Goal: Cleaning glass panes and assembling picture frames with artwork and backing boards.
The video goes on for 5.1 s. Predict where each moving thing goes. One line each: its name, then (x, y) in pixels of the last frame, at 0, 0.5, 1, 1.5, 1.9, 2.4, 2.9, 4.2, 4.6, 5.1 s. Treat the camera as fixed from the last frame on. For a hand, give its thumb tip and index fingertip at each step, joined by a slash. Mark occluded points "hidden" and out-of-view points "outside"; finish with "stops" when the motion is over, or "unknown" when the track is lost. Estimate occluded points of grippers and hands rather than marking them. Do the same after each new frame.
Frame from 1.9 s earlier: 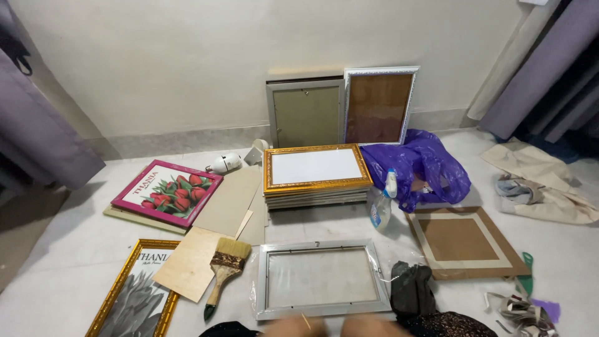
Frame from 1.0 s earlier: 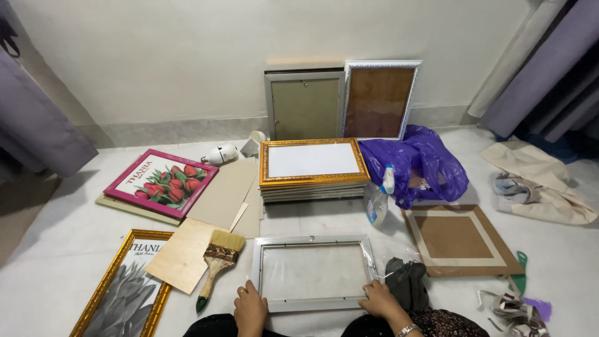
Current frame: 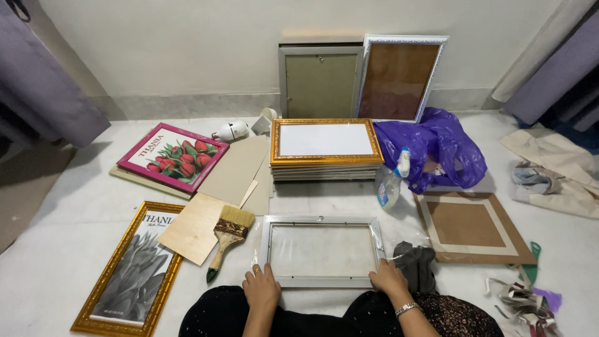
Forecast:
wide wooden paintbrush: (228, 236) (228, 236) (228, 236) (228, 237) (227, 238) (329, 239) (301, 237) (330, 248) (279, 256) (310, 260)
left hand: (274, 281)/(265, 264) (264, 274)/(256, 270) (263, 269)/(248, 263) (227, 274)/(215, 271) (216, 253)/(209, 258) (308, 226)/(307, 225) (282, 229)/(278, 227) (321, 244)/(319, 240) (277, 251)/(272, 245) (292, 249)/(288, 246)
right hand: (372, 273)/(381, 262) (377, 274)/(387, 267) (377, 268)/(385, 266) (376, 268)/(387, 263) (377, 259)/(386, 253) (369, 261)/(373, 261) (370, 262)/(369, 264) stops

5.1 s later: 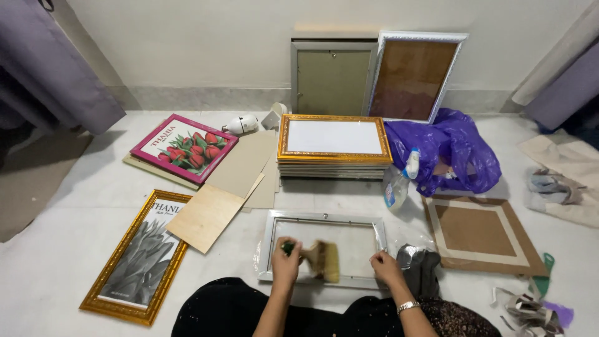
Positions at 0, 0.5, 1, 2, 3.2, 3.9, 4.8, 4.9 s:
wide wooden paintbrush: (314, 256) (256, 242) (286, 225) (342, 226) (360, 230) (231, 239) (234, 234) (234, 234)
left hand: (297, 244)/(293, 241) (252, 234)/(246, 229) (287, 211)/(283, 205) (340, 217)/(338, 207) (354, 213)/(348, 207) (197, 262)/(198, 268) (248, 246)/(223, 261) (249, 245)/(223, 262)
right hand: (373, 261)/(373, 262) (372, 259)/(370, 261) (371, 261)/(370, 264) (373, 259)/(370, 261) (387, 255)/(388, 248) (384, 257)/(379, 254) (385, 250)/(379, 247) (394, 232)/(388, 229)

